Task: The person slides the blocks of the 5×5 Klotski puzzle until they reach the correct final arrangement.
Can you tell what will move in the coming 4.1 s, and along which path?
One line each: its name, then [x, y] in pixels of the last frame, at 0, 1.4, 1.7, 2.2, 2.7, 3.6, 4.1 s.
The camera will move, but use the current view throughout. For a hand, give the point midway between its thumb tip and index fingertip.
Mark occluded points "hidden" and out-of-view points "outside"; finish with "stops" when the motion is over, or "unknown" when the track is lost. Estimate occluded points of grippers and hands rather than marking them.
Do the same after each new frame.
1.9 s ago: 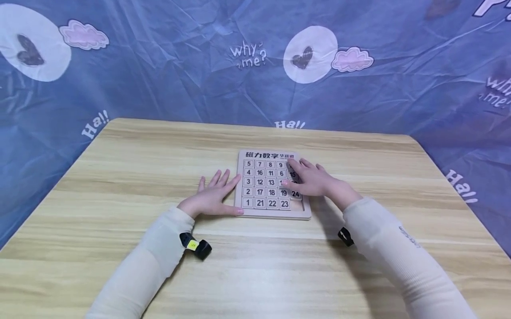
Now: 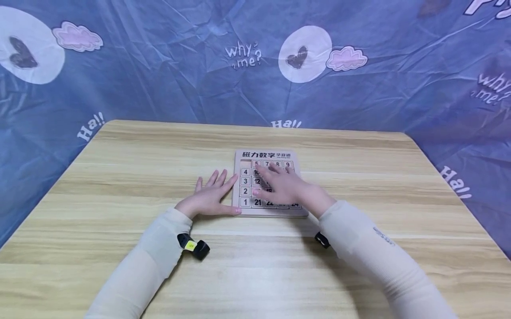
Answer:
number 4 tile: [246, 172] [246, 172] [246, 172] [246, 172] [246, 172] [247, 162] [254, 163]
number 20 tile: [292, 189] [292, 189] [292, 189] [293, 193] [294, 196] [295, 203] [295, 203]
number 21 tile: [258, 202] [258, 202] [254, 200] [247, 196] stops
number 22 tile: [270, 203] [270, 203] [263, 203] [258, 202] stops
number 23 tile: [283, 203] [283, 203] [276, 203] [270, 202] stops
number 24 tile: [295, 204] [294, 203] [289, 203] [282, 203] stops
right hand: [257, 179] [297, 218] unknown

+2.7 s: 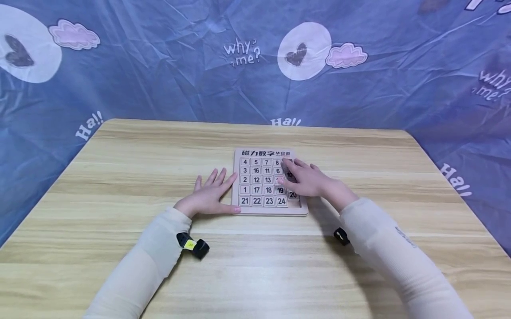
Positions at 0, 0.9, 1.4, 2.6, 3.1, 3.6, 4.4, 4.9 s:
number 4 tile: [245, 162] [245, 162] [253, 162] stops
number 20 tile: [293, 195] [295, 202] [295, 202] [295, 202] [295, 202] [290, 202] [282, 201] [282, 201]
number 22 tile: [257, 201] [257, 201] [257, 201] [257, 201] [257, 201] [257, 201] [244, 200] [244, 201]
number 23 tile: [269, 201] [269, 201] [269, 201] [269, 201] [269, 201] [269, 201] [257, 200] [257, 201]
number 24 tile: [282, 201] [282, 201] [282, 201] [282, 201] [282, 201] [282, 201] [269, 201] [269, 201]
right hand: [286, 169] [248, 173] [251, 171] [246, 221] [244, 209] [288, 212] [289, 218] [300, 197]

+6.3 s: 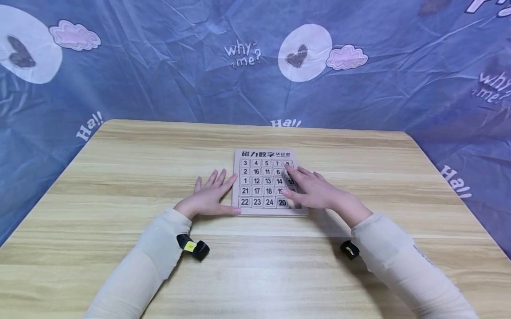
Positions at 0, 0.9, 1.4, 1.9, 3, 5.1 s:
right hand: [289, 178] [267, 201] unknown

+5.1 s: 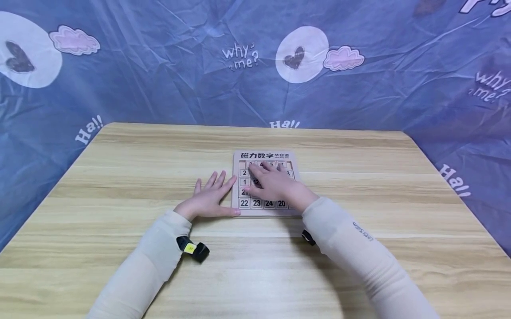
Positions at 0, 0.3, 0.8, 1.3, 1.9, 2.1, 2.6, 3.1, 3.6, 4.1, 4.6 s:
number 10 tile: [288, 188] [288, 188] [288, 188] [288, 188] [288, 188] [288, 188] [288, 188] [288, 188] [288, 188] [291, 197] [294, 203]
number 15 tile: [292, 198] [292, 198] [292, 198] [292, 198] [292, 198] [292, 200] [294, 204] [287, 203] [281, 203] stops

